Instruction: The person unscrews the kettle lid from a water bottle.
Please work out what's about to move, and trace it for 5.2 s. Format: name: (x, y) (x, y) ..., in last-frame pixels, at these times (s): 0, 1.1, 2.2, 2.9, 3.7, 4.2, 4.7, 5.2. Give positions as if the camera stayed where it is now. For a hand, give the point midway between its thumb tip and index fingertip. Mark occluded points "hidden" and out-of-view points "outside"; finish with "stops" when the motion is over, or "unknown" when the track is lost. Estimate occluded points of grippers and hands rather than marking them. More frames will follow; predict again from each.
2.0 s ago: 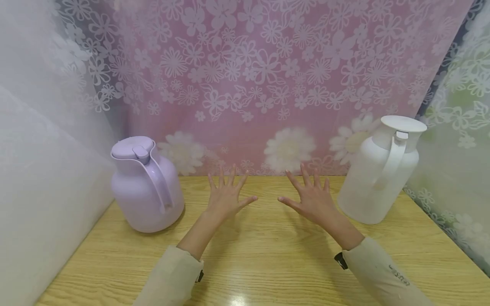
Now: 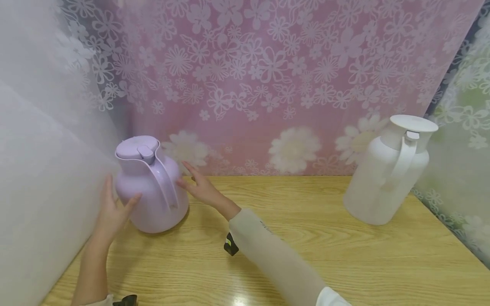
purple thermos kettle: (152, 192) (152, 191) (159, 192) (171, 194) (180, 201) (187, 205) (192, 207) (197, 213)
purple kettle lid: (138, 147) (138, 147) (147, 148) (158, 147) (169, 151) (178, 155) (185, 157) (190, 163)
left hand: (129, 183) (135, 186) (143, 185) (153, 187) (161, 192) (169, 195) (175, 198) (179, 203)
right hand: (185, 169) (181, 172) (188, 174) (199, 177) (207, 183) (214, 189) (221, 194) (226, 200)

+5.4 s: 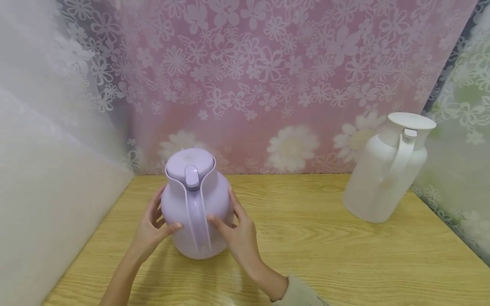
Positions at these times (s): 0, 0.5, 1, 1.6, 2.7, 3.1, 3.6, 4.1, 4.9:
purple thermos kettle: (197, 212) (198, 216) (199, 220) stops
purple kettle lid: (190, 164) (192, 168) (193, 172) stops
left hand: (179, 204) (180, 208) (180, 211) (179, 215) (179, 213) (179, 213) (179, 213) (178, 210) (191, 179)
right hand: (226, 201) (227, 206) (227, 212) (227, 219) (226, 222) (226, 222) (188, 234) stops

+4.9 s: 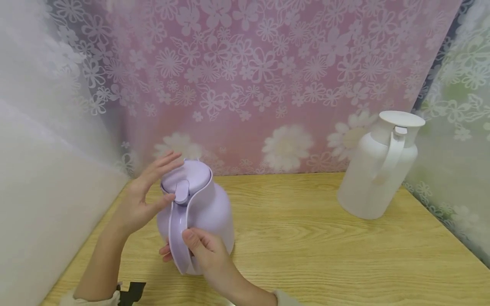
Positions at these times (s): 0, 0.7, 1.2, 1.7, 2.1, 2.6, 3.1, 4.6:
left hand: (186, 180) (194, 187) (192, 188) (192, 187) (192, 189) (191, 190) (190, 190) (205, 184)

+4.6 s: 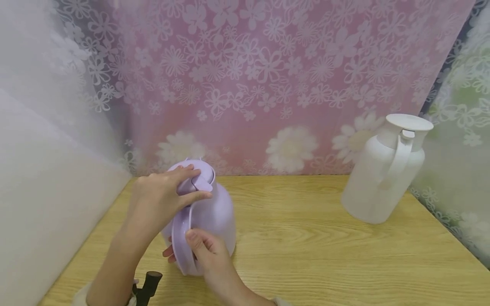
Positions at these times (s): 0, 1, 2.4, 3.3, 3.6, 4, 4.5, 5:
left hand: (209, 185) (190, 175) (197, 174) (199, 178) (202, 178) (202, 174) (197, 179) (203, 176)

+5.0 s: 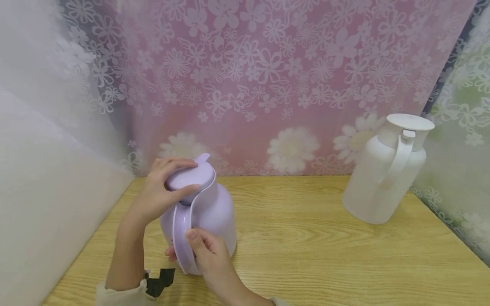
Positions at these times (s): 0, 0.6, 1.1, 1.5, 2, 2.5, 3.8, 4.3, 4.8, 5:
left hand: (203, 176) (191, 179) (190, 181) (194, 183) (189, 180) (195, 183) (192, 182) (194, 181) (176, 178) (178, 178)

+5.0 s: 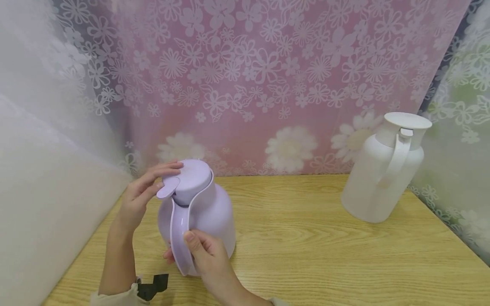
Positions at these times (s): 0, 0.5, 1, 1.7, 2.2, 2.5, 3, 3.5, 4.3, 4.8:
purple kettle lid: (188, 176) (187, 176) (187, 175) (185, 175) (186, 175) (186, 175) (187, 175) (186, 175) (183, 171) (174, 160)
left hand: (176, 179) (186, 185) (199, 184) (191, 183) (197, 181) (194, 175) (191, 174) (188, 173) (187, 168) (177, 155)

